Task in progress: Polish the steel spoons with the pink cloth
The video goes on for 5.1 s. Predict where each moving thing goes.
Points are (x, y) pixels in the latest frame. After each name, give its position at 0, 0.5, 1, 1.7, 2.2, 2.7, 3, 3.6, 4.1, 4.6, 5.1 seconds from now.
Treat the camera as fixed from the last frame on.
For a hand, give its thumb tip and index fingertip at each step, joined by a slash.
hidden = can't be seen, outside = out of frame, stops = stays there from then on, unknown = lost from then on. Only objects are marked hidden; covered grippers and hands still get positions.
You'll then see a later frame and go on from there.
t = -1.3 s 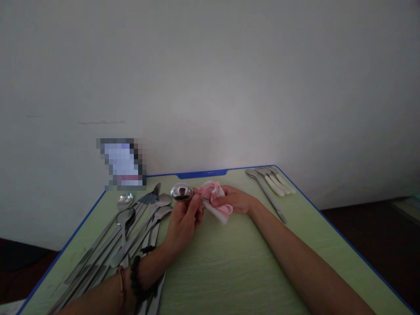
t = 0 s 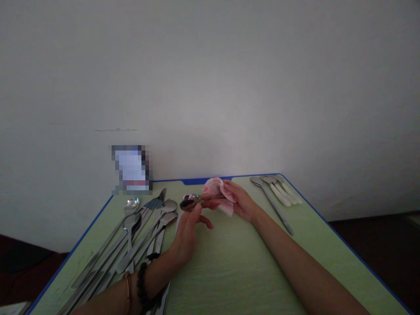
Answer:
steel spoon: (201, 199) (203, 203) (202, 209) (201, 215) (201, 216) (202, 217) (203, 218) (204, 219) (205, 222) stops
left hand: (201, 203)/(211, 197) (209, 208)/(220, 206) (211, 208)/(220, 209) (212, 210)/(220, 214) (213, 211)/(220, 216) (215, 211)/(221, 218) (216, 211)/(220, 217) (219, 214)/(221, 220) stops

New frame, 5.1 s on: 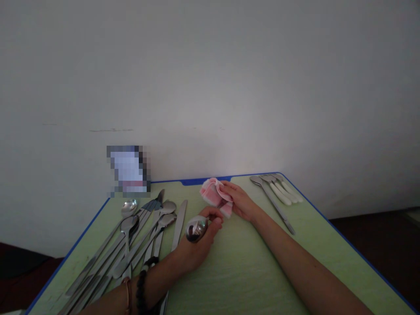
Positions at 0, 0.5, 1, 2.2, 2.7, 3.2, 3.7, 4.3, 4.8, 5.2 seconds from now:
steel spoon: (205, 224) (205, 224) (206, 224) (199, 209) stops
left hand: (219, 217)/(222, 222) (219, 219)/(222, 222) (219, 219)/(222, 223) (208, 205)/(212, 214) (212, 205)/(217, 215) stops
right hand: (219, 186)/(215, 185) (218, 186)/(215, 185) (218, 186)/(215, 185) (214, 205)/(211, 196) (214, 202)/(213, 197) (213, 201)/(213, 196) stops

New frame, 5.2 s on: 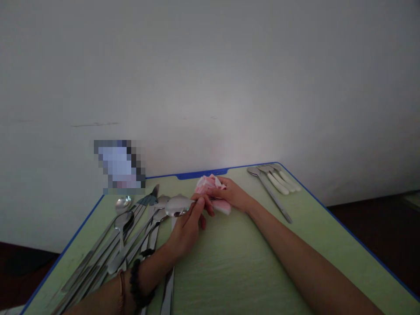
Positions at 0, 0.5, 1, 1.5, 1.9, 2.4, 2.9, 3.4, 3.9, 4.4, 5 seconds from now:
steel spoon: (194, 202) (194, 201) (195, 202) (195, 202) (184, 191) (188, 192) (182, 193) (182, 193) (198, 190) (206, 194) (208, 200)
pink cloth: (211, 190) (210, 189) (211, 189) (211, 190) (213, 184) (212, 191) (213, 189) (214, 185) (215, 177) (213, 177) (214, 181)
left hand: (203, 197)/(210, 208) (203, 197)/(211, 208) (204, 197)/(211, 209) (203, 197)/(210, 208) (192, 188)/(196, 190) (200, 191)/(203, 192) (199, 192)/(204, 190) (190, 187)/(196, 193) (199, 192)/(202, 210) (208, 200)/(212, 210) (211, 205)/(216, 215)
right hand: (206, 191)/(207, 189) (206, 191)/(208, 189) (206, 190)/(206, 187) (206, 190)/(207, 188) (209, 185)/(209, 180) (207, 195)/(204, 192) (209, 189)/(207, 189) (212, 180)/(208, 179) (219, 168)/(213, 168) (222, 170)/(215, 171) (212, 178)/(213, 183)

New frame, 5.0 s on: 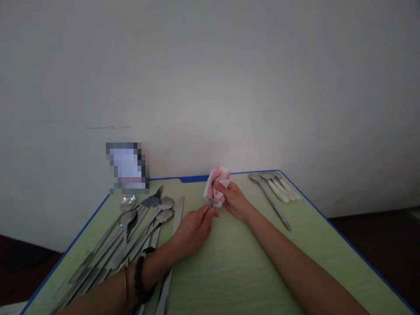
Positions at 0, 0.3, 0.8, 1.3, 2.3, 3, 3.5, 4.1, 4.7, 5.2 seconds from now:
steel spoon: (210, 204) (211, 204) (211, 205) (211, 206) (211, 197) (213, 195) (217, 198) (216, 199) (212, 198) (218, 196)
pink cloth: (217, 186) (216, 186) (216, 186) (216, 186) (217, 186) (219, 182) (226, 178) (225, 179) (221, 183) (232, 178)
left hand: (213, 209)/(217, 219) (214, 210)/(218, 220) (214, 210)/(220, 218) (214, 210)/(220, 218) (211, 205)/(216, 214) (211, 205)/(217, 212) (216, 213)/(220, 219) (217, 213)/(220, 221) (211, 207)/(214, 194) (213, 207)/(217, 197)
right hand: (215, 183)/(216, 187) (215, 183)/(214, 187) (214, 184)/(214, 186) (214, 184)/(214, 187) (216, 179)/(217, 190) (229, 173)/(224, 175) (225, 173)/(224, 177) (227, 171)/(224, 178) (222, 175)/(219, 182) (237, 167)/(233, 173)

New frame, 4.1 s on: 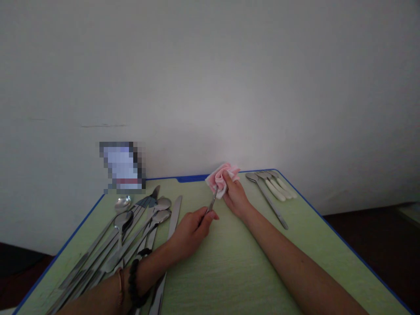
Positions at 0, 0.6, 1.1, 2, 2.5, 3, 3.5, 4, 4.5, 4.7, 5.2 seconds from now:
left hand: (214, 212)/(217, 220) (208, 207)/(211, 193) (210, 207)/(215, 197) (209, 209)/(215, 208) (212, 218)/(217, 214) (216, 215)/(214, 223) (213, 211)/(213, 216) (210, 209)/(213, 204) (212, 216)/(218, 211) (212, 216)/(218, 209) (215, 220)/(222, 216)
right hand: (224, 171)/(221, 177) (220, 174)/(216, 181) (234, 166)/(230, 172) (224, 174)/(227, 176) (217, 177)/(221, 179) (211, 187)/(217, 180) (226, 176)/(227, 174) (225, 172)/(223, 171) (218, 177)/(217, 177) stops

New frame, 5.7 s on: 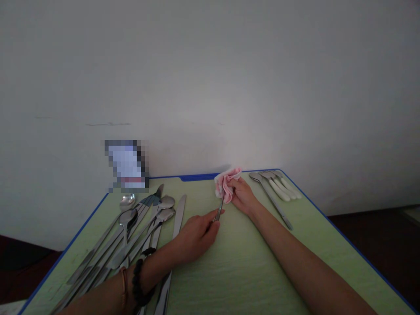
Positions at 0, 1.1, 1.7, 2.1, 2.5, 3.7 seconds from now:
left hand: (220, 222)/(227, 216) (219, 212)/(224, 215) (223, 223)/(218, 233) (224, 226)/(217, 235) (225, 229)/(217, 238) (223, 230)/(219, 236)
right hand: (226, 184)/(226, 178) (222, 174)/(220, 184) (229, 169)/(226, 176) (226, 171)/(224, 177) (224, 171)/(222, 178) (219, 180)/(220, 178)

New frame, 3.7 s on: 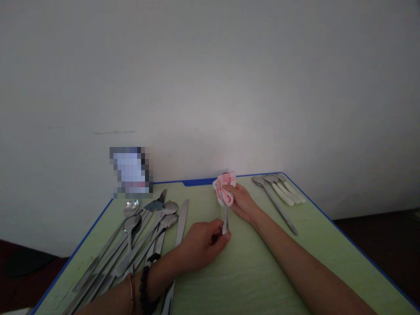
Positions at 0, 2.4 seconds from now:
left hand: (227, 235)/(223, 242) (224, 243)/(216, 249)

